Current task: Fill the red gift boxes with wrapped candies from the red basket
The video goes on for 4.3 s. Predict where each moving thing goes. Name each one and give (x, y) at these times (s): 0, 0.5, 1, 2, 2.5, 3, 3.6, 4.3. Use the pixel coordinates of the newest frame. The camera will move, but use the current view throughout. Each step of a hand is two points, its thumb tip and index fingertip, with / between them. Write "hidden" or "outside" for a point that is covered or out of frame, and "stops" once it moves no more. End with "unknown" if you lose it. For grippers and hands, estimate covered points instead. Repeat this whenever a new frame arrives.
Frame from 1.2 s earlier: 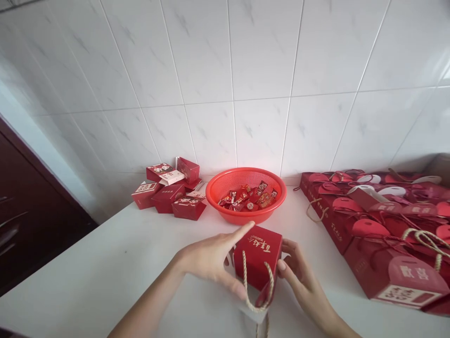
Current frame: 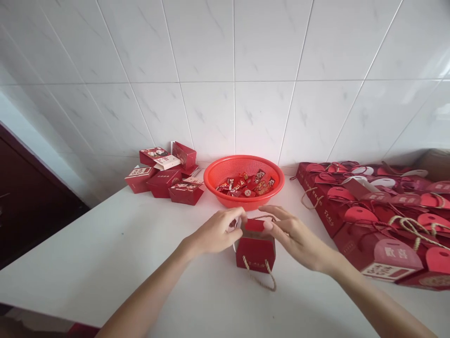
red gift box with rope handles: (255, 247) (249, 244) (247, 242) (241, 229) stops
handful of red wrapped candies: hidden hidden hidden hidden hidden hidden (254, 177) (262, 168)
left hand: (237, 230)/(246, 225) (226, 237)/(242, 243) (233, 244)/(243, 204) (231, 208)/(232, 210) (244, 201)/(251, 200) (246, 200)/(248, 203) (253, 182)/(252, 184) (241, 199)/(242, 194)
right hand: (263, 227)/(259, 243) (267, 240)/(257, 241) (262, 229)/(254, 218) (258, 214)/(254, 205) (262, 174)/(261, 174) (262, 171)/(261, 171) (260, 166)/(260, 165) (263, 164)/(265, 169)

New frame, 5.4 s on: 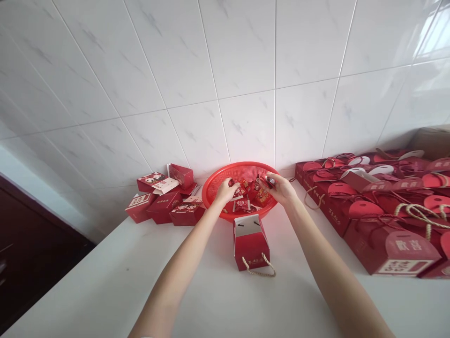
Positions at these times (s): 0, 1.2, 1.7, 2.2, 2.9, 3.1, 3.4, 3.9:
handful of red wrapped candies: (268, 180) (272, 180) (270, 180) (269, 181) (254, 176) (255, 176) (261, 174) (269, 176)
left hand: (239, 183)/(235, 182) (255, 200)/(251, 192) (246, 201)/(242, 193) (244, 185)/(239, 186) (244, 169)/(242, 173) (246, 170)/(244, 172) (250, 168)/(255, 174) (253, 201)/(258, 192)
right hand: (264, 173)/(271, 174) (270, 173)/(275, 171) (269, 174)/(271, 171) (267, 175)/(269, 172) (258, 183)/(263, 176) (257, 183)/(262, 174) (259, 172)/(263, 173) (269, 171)/(272, 171)

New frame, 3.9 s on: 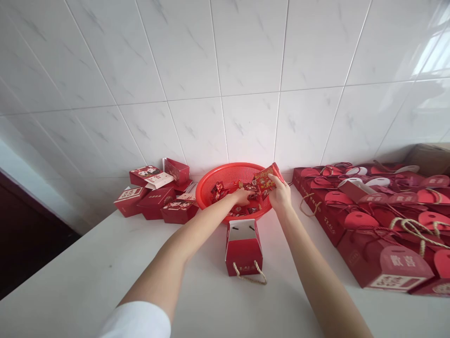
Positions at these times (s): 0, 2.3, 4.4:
handful of red wrapped candies: (268, 179) (267, 178) (243, 203)
right hand: (268, 175)/(271, 174) (269, 171)/(271, 173) (249, 202)/(258, 189)

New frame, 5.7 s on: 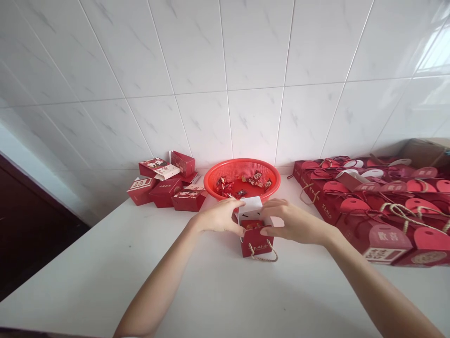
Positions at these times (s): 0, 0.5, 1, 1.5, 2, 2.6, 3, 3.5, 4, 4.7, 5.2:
red gift box with rope handles: (256, 233) (261, 230) (264, 233) (265, 233) (264, 233) (265, 233) (264, 233) (263, 237) (262, 241) (258, 239) (255, 238)
left hand: (250, 238)/(248, 206) (250, 220)/(255, 207) (253, 220)/(256, 212) (269, 238)/(260, 219) (257, 215)/(266, 214) (255, 221)/(266, 214) (261, 225)/(263, 206) (263, 233)/(266, 213) (263, 227)/(265, 218) (259, 226)/(261, 215) (256, 223)/(246, 221)
right hand: (262, 230)/(260, 229) (278, 220)/(284, 227) (277, 224)/(277, 217) (275, 223)/(280, 206) (277, 224)/(273, 214) (278, 224)/(273, 215) (276, 226)/(271, 218) (274, 229)/(266, 223) (274, 230)/(263, 225) (283, 217)/(283, 233) (287, 229)/(291, 238)

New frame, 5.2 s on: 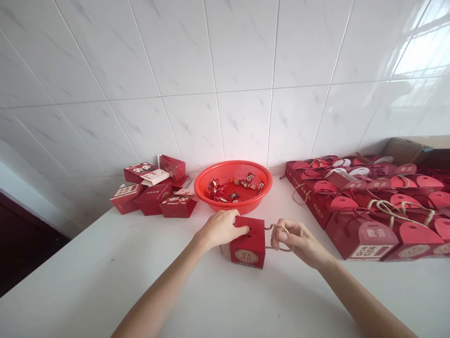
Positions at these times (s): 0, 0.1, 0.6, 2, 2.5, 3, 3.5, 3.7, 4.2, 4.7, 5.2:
red gift box with rope handles: (247, 242) (248, 242) (250, 245) (257, 239) (262, 235) (261, 234) (263, 237) (262, 236) (262, 236) (273, 222) (293, 223)
left hand: (248, 228)/(238, 226) (249, 227)/(239, 223) (241, 214)/(236, 209) (259, 221)/(263, 198) (263, 235)/(260, 205) (262, 234)/(259, 221) unknown
right hand: (278, 233)/(282, 241) (281, 229)/(283, 235) (286, 224)/(285, 228) (254, 209)/(260, 215) (259, 208)/(268, 213) (254, 213)/(263, 211) (254, 216)/(262, 212) (253, 218)/(262, 214) (255, 215)/(263, 211) (278, 191)/(282, 192) (298, 184)/(295, 185)

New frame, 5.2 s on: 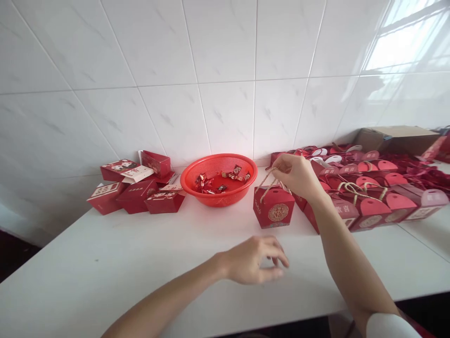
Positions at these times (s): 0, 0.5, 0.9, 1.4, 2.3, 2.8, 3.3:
red gift box with rope handles: (274, 207) (404, 217) (447, 234) outside hidden hidden hidden
left hand: (282, 276)/(288, 273) (288, 309)/(301, 315) (290, 309)/(301, 317) (289, 309)/(301, 317) (297, 337)/outside (188, 173)/(190, 171) (151, 193)/(125, 188)
right hand: (277, 172)/(275, 173) (447, 164)/outside outside outside (275, 219)/(268, 221) outside outside

